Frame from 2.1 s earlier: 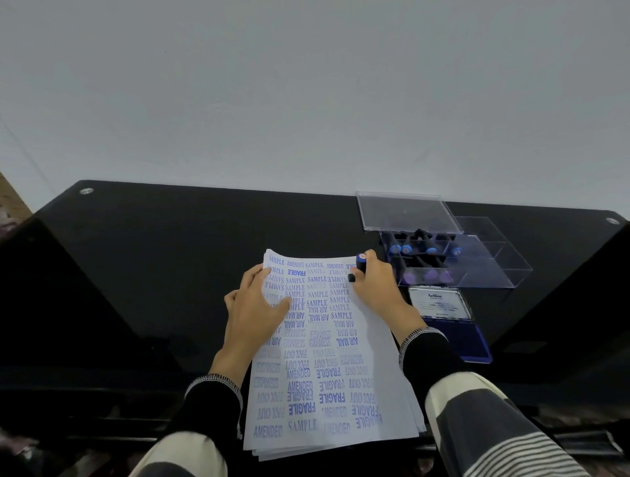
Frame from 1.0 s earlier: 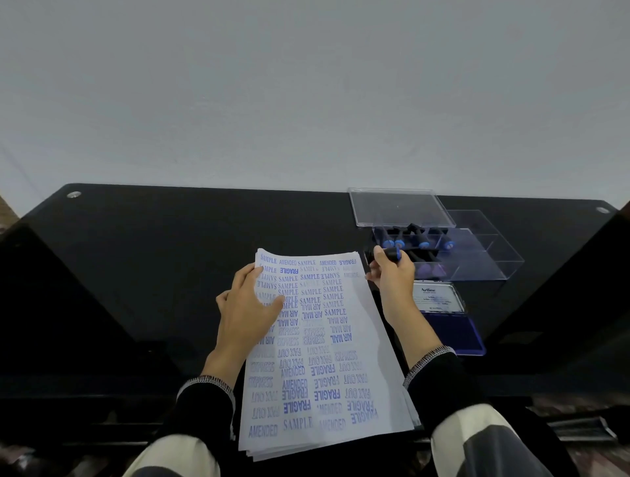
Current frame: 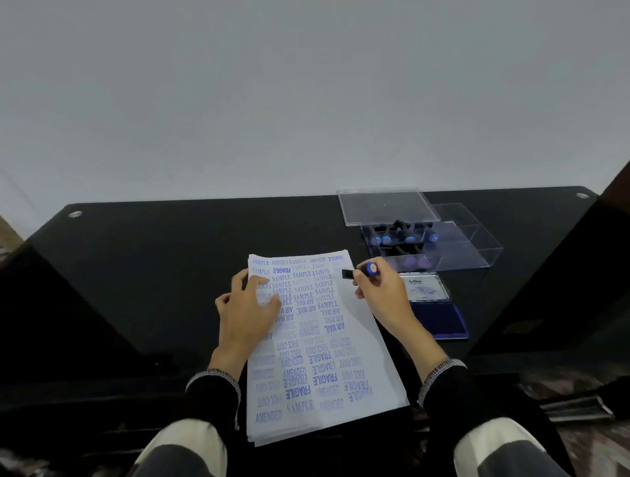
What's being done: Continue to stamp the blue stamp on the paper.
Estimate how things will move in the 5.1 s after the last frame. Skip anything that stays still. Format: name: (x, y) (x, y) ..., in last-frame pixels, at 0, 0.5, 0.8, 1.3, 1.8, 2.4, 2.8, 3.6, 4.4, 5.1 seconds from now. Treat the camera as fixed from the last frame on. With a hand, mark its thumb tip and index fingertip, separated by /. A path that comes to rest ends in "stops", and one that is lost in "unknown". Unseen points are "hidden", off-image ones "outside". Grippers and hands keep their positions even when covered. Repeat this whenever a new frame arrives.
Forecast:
blue-handled rubber stamp: (364, 270) (456, 294) (460, 298) (420, 307) (413, 305) (415, 305) (415, 305) hidden hidden (364, 267)
left hand: (278, 295)/(267, 281) (276, 295)/(269, 284) (367, 297)/(365, 280) (406, 333)/(391, 297) (397, 319)/(387, 290) (282, 287)/(282, 273) (282, 291)/(279, 276) (272, 291)/(266, 276) (272, 293)/(269, 281) (275, 290)/(270, 281)
right hand: (358, 272)/(359, 274) (448, 293)/(448, 295) (445, 298)/(450, 301) (426, 316)/(418, 310) (417, 316)/(412, 308) (422, 325)/(411, 311) (422, 317)/(413, 310) (416, 317)/(406, 309) (423, 326)/(411, 313) (361, 265)/(363, 265)

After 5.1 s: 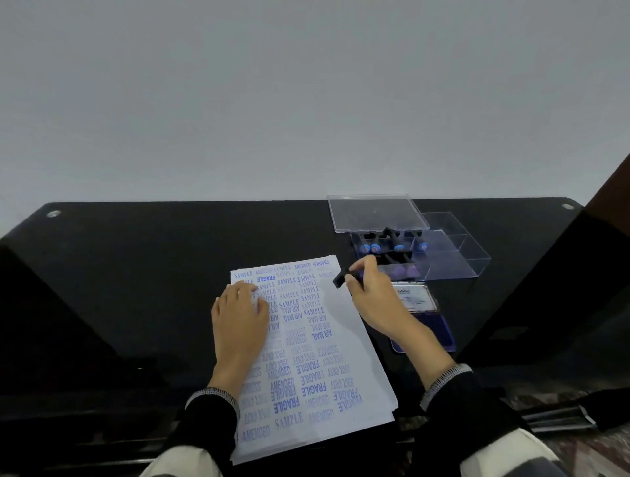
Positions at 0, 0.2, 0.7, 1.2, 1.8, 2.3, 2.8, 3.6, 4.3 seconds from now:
blue-handled rubber stamp: (351, 275) (343, 264) (331, 266) (325, 269) stops
left hand: (260, 297)/(255, 288) (260, 298)/(257, 289) (259, 298)/(255, 288) (259, 296)/(254, 287) (282, 297)/(234, 276) stops
right hand: (347, 274)/(350, 273) (334, 259)/(342, 268) (325, 262)/(335, 268) (320, 266)/(328, 268) stops

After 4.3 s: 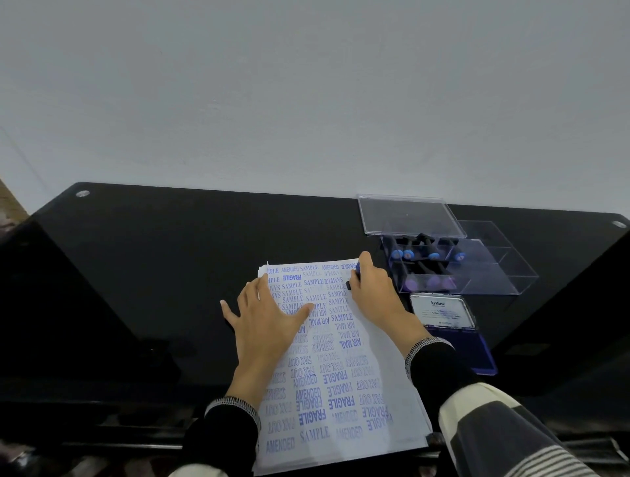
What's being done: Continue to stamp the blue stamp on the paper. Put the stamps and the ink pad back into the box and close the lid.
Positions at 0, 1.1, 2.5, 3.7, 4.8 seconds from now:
blue-handled rubber stamp: (355, 272) (353, 277) (431, 268) (491, 220) (469, 248)
stack of stamped paper: (328, 354) (328, 354) (328, 354) (327, 334) (330, 346)
left hand: (312, 302)/(261, 271) (312, 302)/(262, 272) (308, 299)/(264, 272) (368, 299)/(353, 276) (300, 295)/(291, 282)
right hand: (354, 271)/(360, 272) (354, 270)/(359, 273) (420, 255)/(420, 261) (483, 220)/(495, 216) (400, 289)/(398, 287)

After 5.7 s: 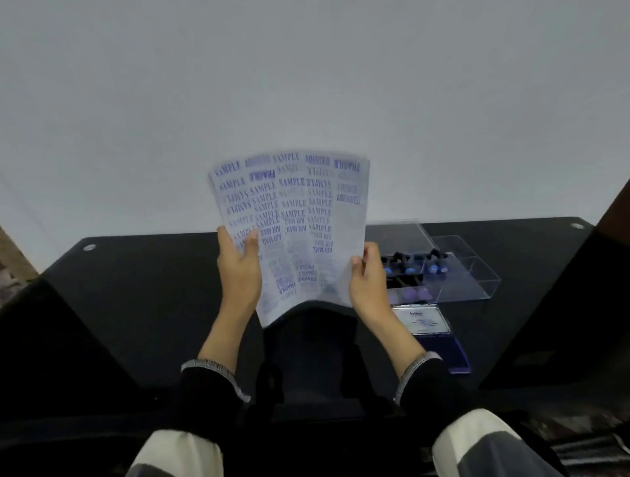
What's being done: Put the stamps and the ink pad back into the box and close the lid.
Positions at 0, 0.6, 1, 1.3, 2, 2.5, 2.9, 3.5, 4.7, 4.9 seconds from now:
stack of stamped paper: (295, 234) (310, 309) stops
Artline ink pad: (431, 338) (431, 338) (422, 339) (426, 339) (388, 330) (484, 255) (456, 269) (446, 283) (457, 282) (457, 282)
clear plastic lid: (396, 239) (396, 239) (396, 239) (396, 239) (396, 239) (396, 239) (396, 239) (396, 239) (391, 227) (391, 209)
left hand: (254, 229)/(249, 219) (270, 307)/(257, 300) (404, 355)/(389, 325) (420, 373)/(398, 332) (372, 324)/(374, 320) (403, 297)/(388, 275) (391, 302)/(388, 283) (389, 302)/(388, 282) (343, 236)/(350, 233) (336, 207)/(346, 202)
right hand: (356, 258)/(351, 253) (354, 310)/(361, 304) (448, 314)/(458, 318) (451, 323)/(445, 326) (420, 325)/(402, 310) (501, 258)/(512, 250) (470, 260)/(474, 252) (460, 269)/(469, 284) (429, 306)/(438, 277) (435, 308)/(438, 277)

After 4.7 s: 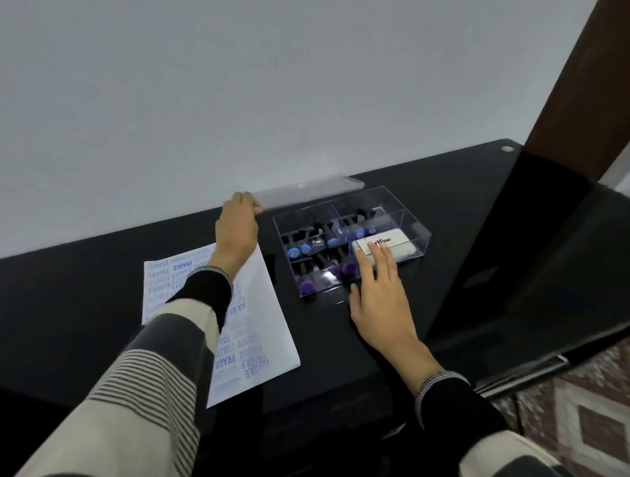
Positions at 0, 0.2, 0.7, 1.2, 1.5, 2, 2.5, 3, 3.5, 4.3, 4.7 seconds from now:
stack of stamped paper: (226, 320) (226, 320) (226, 320) (226, 320) (226, 320) (226, 320) (226, 320) (209, 320) (210, 322) (228, 311) (222, 298)
clear plastic lid: (303, 192) (293, 170) (351, 216) (348, 224) (346, 223) (345, 222) (347, 223) (350, 225) (350, 225) (350, 225) (321, 205)
clear plastic stamp box: (349, 241) (349, 241) (351, 245) (351, 245) (351, 245) (351, 245) (350, 243) (352, 245) (351, 246) (349, 245) (322, 221)
left hand: (244, 215)/(254, 209) (218, 181)/(231, 172) (272, 270)/(294, 264) (297, 275)/(310, 282) (300, 277)/(303, 268) (298, 279)/(303, 269) (304, 275)/(303, 264) (216, 315)/(219, 301) (195, 326)/(147, 330) (166, 323)/(168, 316) (164, 312)/(166, 292)
right hand: (356, 283)/(361, 247) (362, 285)/(360, 246) (424, 202)/(432, 199) (423, 227)/(409, 228) (432, 227)/(412, 224) (432, 222)/(418, 213) (433, 224)/(418, 219) (374, 268)/(379, 242) (339, 288)/(341, 252) (339, 288)/(341, 252) (316, 257)/(319, 225)

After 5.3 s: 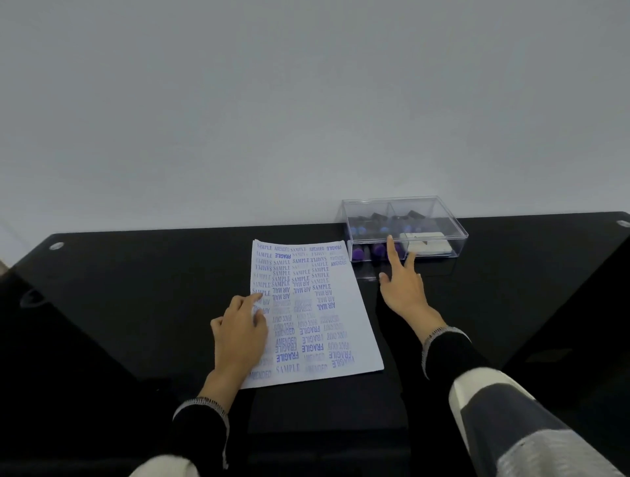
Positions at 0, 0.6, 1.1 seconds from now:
stack of stamped paper: (306, 309) (299, 277) (298, 272)
left hand: (258, 309)/(259, 290) (258, 270)/(260, 263) (253, 274)/(258, 277)
right hand: (381, 274)/(391, 236) (344, 327)/(348, 294) (353, 305)/(353, 289)

